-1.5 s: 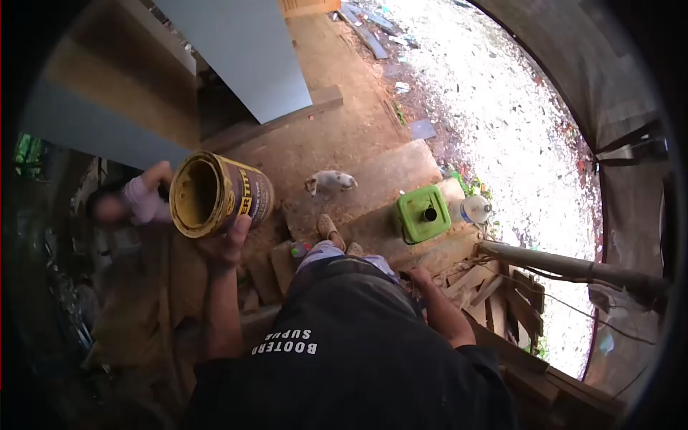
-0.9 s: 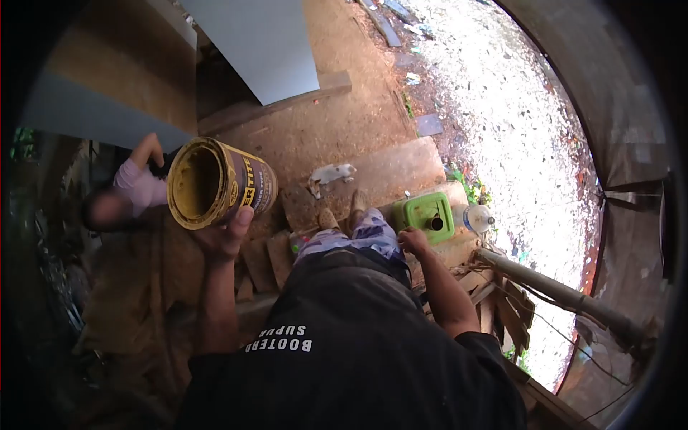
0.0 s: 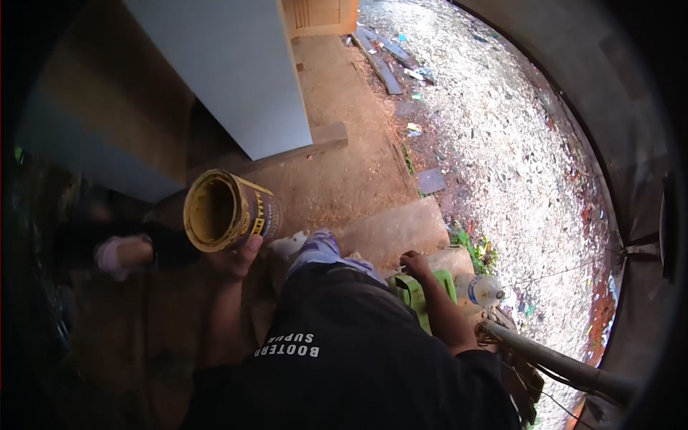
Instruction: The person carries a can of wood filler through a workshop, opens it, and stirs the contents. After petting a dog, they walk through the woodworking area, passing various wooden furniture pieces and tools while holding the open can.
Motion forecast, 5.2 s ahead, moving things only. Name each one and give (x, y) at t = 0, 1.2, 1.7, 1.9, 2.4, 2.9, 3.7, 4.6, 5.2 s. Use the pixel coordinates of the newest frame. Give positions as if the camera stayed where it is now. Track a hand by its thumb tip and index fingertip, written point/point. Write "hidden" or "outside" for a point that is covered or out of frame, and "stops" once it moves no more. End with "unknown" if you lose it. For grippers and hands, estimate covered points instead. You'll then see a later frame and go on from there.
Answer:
small open yellow wood filler can: (230, 212) (322, 70) (343, 82) (357, 57) (367, 12) (348, 1) outside outside outside
left hand: (254, 239)/(216, 200) (329, 85)/(309, 56) (353, 90)/(339, 81) (369, 66)/(350, 51) (368, 20)/(360, 4) (354, 1)/outside outside outside outside
right hand: (401, 257)/(400, 258) (420, 208)/(418, 210) (415, 175)/(415, 178) (412, 145)/(413, 148) (414, 104)/(414, 107) (413, 77)/(413, 80) (361, 18)/(362, 20) outside (274, 3)/(275, 4)

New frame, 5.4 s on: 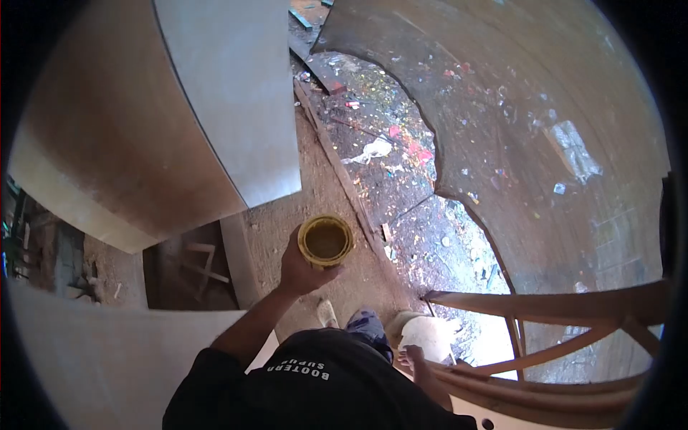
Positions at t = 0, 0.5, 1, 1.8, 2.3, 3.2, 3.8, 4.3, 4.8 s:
small open yellow wood filler can: (325, 242) (326, 131) (336, 59) (300, 11) (273, 11) (248, 6) (242, 7) (229, 3) outside
left hand: (341, 266)/(317, 225) (343, 146)/(322, 121) (347, 65)/(330, 55) (310, 11)/(295, 11) (279, 11)/(267, 9) (254, 7)/(246, 7) (248, 7)/(240, 7) (234, 4)/(229, 4) outside
right hand: (402, 345)/(399, 348) (401, 275)/(397, 278) (393, 177)/(393, 176) (379, 133)/(377, 135) (362, 80)/(361, 82) (325, 61)/(327, 63) (293, 28)/(293, 30) (284, 29)/(285, 31) (282, 29)/(283, 30)

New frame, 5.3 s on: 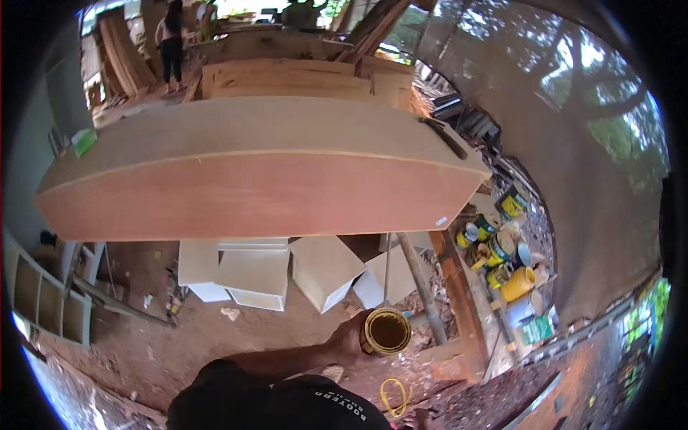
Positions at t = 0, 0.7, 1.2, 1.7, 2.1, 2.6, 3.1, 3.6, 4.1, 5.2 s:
small open yellow wood filler can: (385, 332) (422, 295) (475, 307) (486, 307) (495, 318) (504, 325) stops
left hand: (385, 358)/(382, 310) (435, 313)/(419, 279) (492, 324)/(475, 295) (500, 324)/(496, 298) (503, 330)/(505, 306) (509, 334)/(511, 316) (509, 328)/(511, 311) (490, 315)/(492, 302) (500, 241)/(499, 239) (509, 232)/(508, 233)
right hand: (416, 403)/(413, 400) (421, 347)/(416, 348) (457, 349)/(452, 350) (462, 360)/(458, 361) (474, 382)/(469, 384) (502, 373)/(500, 375) (507, 369)/(504, 370) (529, 306)/(529, 306) (514, 251)/(513, 247) (512, 235)/(510, 236)

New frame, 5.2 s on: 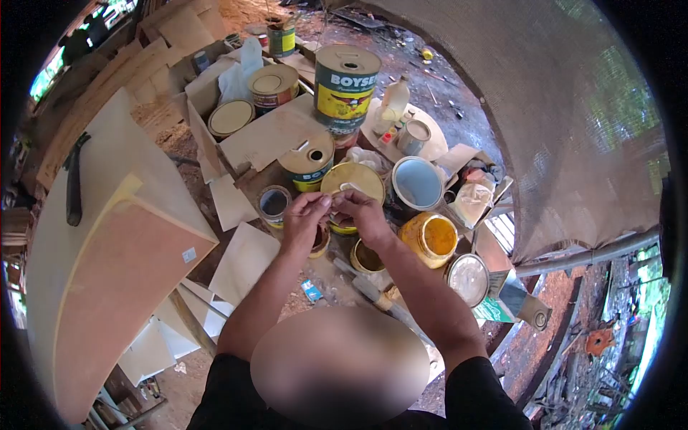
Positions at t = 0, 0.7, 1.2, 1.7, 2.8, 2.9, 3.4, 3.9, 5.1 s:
large green and yellow can with gold lid: (351, 191) (349, 198) (354, 195) (373, 158) (495, 383) (481, 390) (438, 405) (439, 386) (466, 406)
small metal putty knife: (333, 201) (305, 313) (303, 308) (307, 315) (394, 380) hidden hidden hidden hidden
left hand: (324, 199)/(327, 197) (299, 312)/(299, 304) (291, 325)/(294, 320) (290, 328)/(294, 326) (390, 370)/(391, 374) (432, 383)/(429, 378) (452, 407)/(467, 394) (443, 403)/(453, 386) outside/(480, 426)
right hand: (339, 198)/(335, 202) (355, 184)/(359, 181) (359, 186)/(359, 182) (391, 129)/(393, 137) (519, 389)/(516, 391) (502, 395)/(500, 396) (455, 395)/(453, 388) (448, 391)/(447, 383) (435, 397)/(434, 388)

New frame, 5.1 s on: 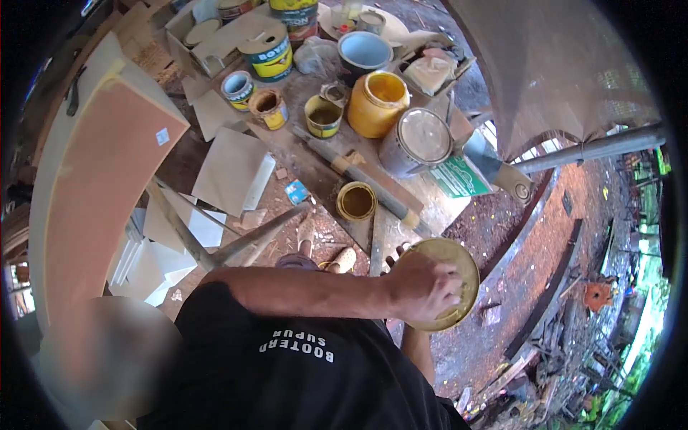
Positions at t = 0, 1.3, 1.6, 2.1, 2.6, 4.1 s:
large green and yellow can with gold lid: (437, 284) (396, 242) stops
left hand: (456, 301)/(446, 291) (399, 241)/(394, 234) (394, 235)/(388, 229) (392, 228)/(387, 220) stops
right hand: (400, 270)/(400, 260) (390, 248)/(399, 238) (391, 248)/(400, 237) (401, 251)/(411, 239) (402, 250)/(412, 237) (403, 249)/(413, 233)

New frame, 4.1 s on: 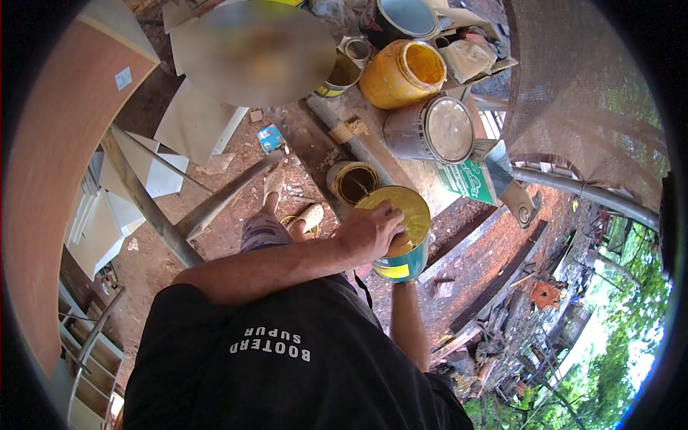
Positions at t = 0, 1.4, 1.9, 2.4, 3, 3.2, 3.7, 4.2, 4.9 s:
right hand: (390, 236)/(403, 221) (422, 240)/(409, 222) (425, 242)/(411, 223) (424, 240)/(411, 223) (421, 238)/(407, 221) (418, 238)/(407, 221) (389, 239)/(400, 221) unknown

